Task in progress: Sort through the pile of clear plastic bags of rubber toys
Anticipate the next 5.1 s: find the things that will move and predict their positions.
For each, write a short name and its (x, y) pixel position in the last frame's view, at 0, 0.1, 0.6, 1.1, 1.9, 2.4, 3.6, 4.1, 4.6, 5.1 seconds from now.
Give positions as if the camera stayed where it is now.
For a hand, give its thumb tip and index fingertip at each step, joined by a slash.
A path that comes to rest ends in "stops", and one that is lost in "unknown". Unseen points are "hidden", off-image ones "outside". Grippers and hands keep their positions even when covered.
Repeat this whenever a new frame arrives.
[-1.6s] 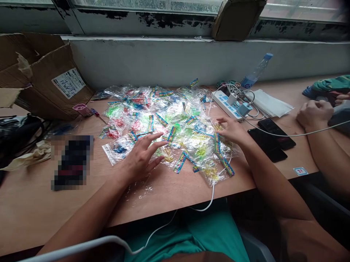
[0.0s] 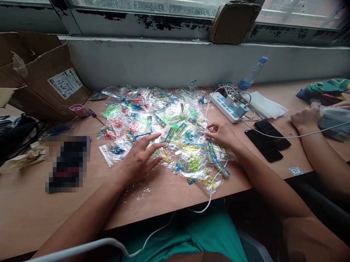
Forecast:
clear bag with light blue toy: (190, 135) (190, 135) (190, 135) (189, 139) (188, 147) (183, 148) (174, 145) (170, 144) (166, 146) (169, 152)
left hand: (159, 156)/(166, 146) (159, 156)/(166, 146) (181, 193)/(195, 174) (181, 189)/(192, 172) (178, 175)/(183, 155) (171, 158)/(172, 156) (159, 151)/(170, 150) (156, 148)/(166, 144) (152, 145)/(161, 145) (135, 181)/(146, 169)

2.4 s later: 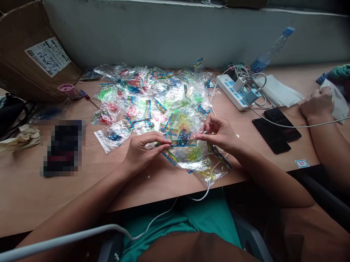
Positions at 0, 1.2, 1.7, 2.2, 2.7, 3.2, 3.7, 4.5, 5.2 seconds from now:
small yellow rubber toy: hidden hidden (219, 113) (219, 114) (217, 116) (186, 158) hidden hidden (177, 149)
clear bag with light blue toy: (184, 136) (173, 133) (169, 131) (164, 132) (167, 140) stops
left hand: (170, 146)/(171, 144) (157, 139)/(169, 137) (154, 135)/(164, 131) (149, 132)/(159, 132) (131, 168)/(143, 157) (123, 207)/(126, 192) (113, 189)/(124, 182) (152, 154)/(160, 140) (143, 131)/(139, 118)
right hand: (196, 139)/(209, 132) (199, 129)/(204, 115) (214, 111)/(218, 107) (219, 108)/(228, 104) (218, 115)/(229, 110) (195, 153)/(183, 159) (205, 136)/(194, 137) (203, 161)/(184, 160) (181, 152)/(173, 146)

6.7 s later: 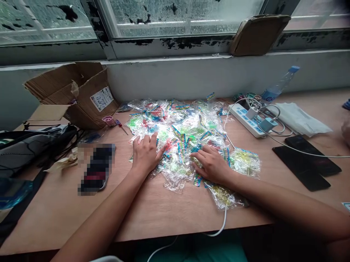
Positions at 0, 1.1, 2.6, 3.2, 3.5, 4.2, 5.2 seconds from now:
small yellow rubber toy: hidden hidden hidden hidden hidden (210, 153) (250, 146)
left hand: (166, 144)/(157, 132) (158, 139)/(149, 133) (158, 137)/(157, 142) (155, 140)/(153, 136) (152, 134)/(150, 126) (195, 176)/(204, 173) (188, 177)/(203, 172)
right hand: (193, 163)/(192, 159) (193, 163)/(192, 159) (194, 163)/(193, 159) (194, 163)/(193, 159) (195, 163)/(193, 159) (213, 156)/(203, 153) (247, 146)/(248, 150)

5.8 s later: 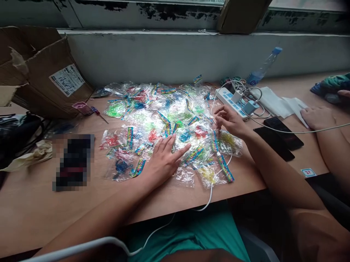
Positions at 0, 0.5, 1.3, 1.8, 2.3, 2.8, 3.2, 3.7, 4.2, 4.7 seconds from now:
small yellow rubber toy: (224, 121) (217, 115) (218, 116) (223, 115) (204, 132) hidden hidden hidden hidden hidden
left hand: (177, 158)/(189, 147) (176, 159)/(188, 160) (179, 158)/(187, 143) (180, 158)/(188, 139) (180, 158)/(186, 137) (180, 160)/(187, 139) (181, 160)/(188, 140) (180, 159)/(184, 139) (181, 162)/(186, 143) (179, 161)/(188, 150)
right hand: (215, 118)/(216, 117) (215, 114)/(218, 113) (217, 113)/(219, 113) (213, 115)/(218, 116) (207, 131)/(197, 128) (196, 142)/(197, 143) (193, 146)/(193, 147) (195, 142)/(194, 143) (194, 142)/(194, 143) (208, 137)/(196, 131)

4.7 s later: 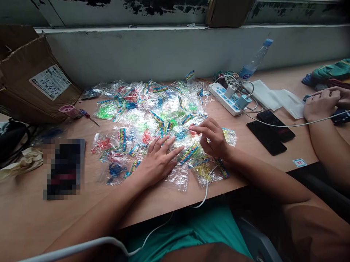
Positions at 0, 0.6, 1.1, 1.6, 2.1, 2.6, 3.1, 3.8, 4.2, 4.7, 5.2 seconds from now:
small yellow rubber toy: hidden (189, 137) (182, 157) (172, 150) (154, 138) (143, 137) (143, 135) (148, 137) (169, 155) (185, 165) (189, 162)
left hand: (174, 160)/(183, 149) (176, 158)/(183, 148) (181, 159)/(182, 156) (170, 149)/(171, 149) (151, 140)/(151, 146) (137, 136)/(141, 146) (143, 130)/(140, 135) (146, 134)/(145, 135) (167, 154)/(168, 154) (181, 171)/(189, 169) (187, 173)/(188, 163)
right hand: (201, 135)/(188, 130) (192, 142)/(189, 137) (181, 163)/(185, 157) (185, 151)/(189, 150) (192, 135)/(190, 135) (195, 131)/(191, 130) (205, 118)/(201, 117) (212, 114)/(207, 112) (195, 143)/(193, 132) (190, 168)/(184, 169) (190, 168)/(193, 167)

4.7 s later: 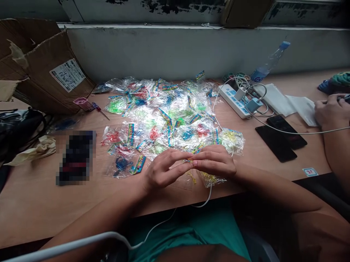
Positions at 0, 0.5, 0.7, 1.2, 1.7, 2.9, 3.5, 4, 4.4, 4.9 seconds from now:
small yellow rubber toy: (192, 162) (196, 159) (198, 155) (208, 148) hidden (216, 144) (197, 153) (191, 156) (192, 149) hidden
left hand: (187, 167)/(196, 165) (193, 170)/(196, 160) (186, 160)/(194, 159) (189, 163)/(193, 165) (188, 166)/(192, 170) (188, 165)/(192, 168) (191, 167)/(191, 163) (189, 158)/(189, 157) (182, 152)/(191, 148) (172, 146)/(172, 151)
right hand: (197, 166)/(191, 165) (197, 165)/(200, 165) (197, 162)/(209, 165) (210, 148)/(206, 148) (204, 144)/(200, 142) (219, 139)/(213, 142) (199, 155)/(209, 154) (197, 163)/(194, 160) (198, 150)/(194, 148) (204, 148)/(199, 151)

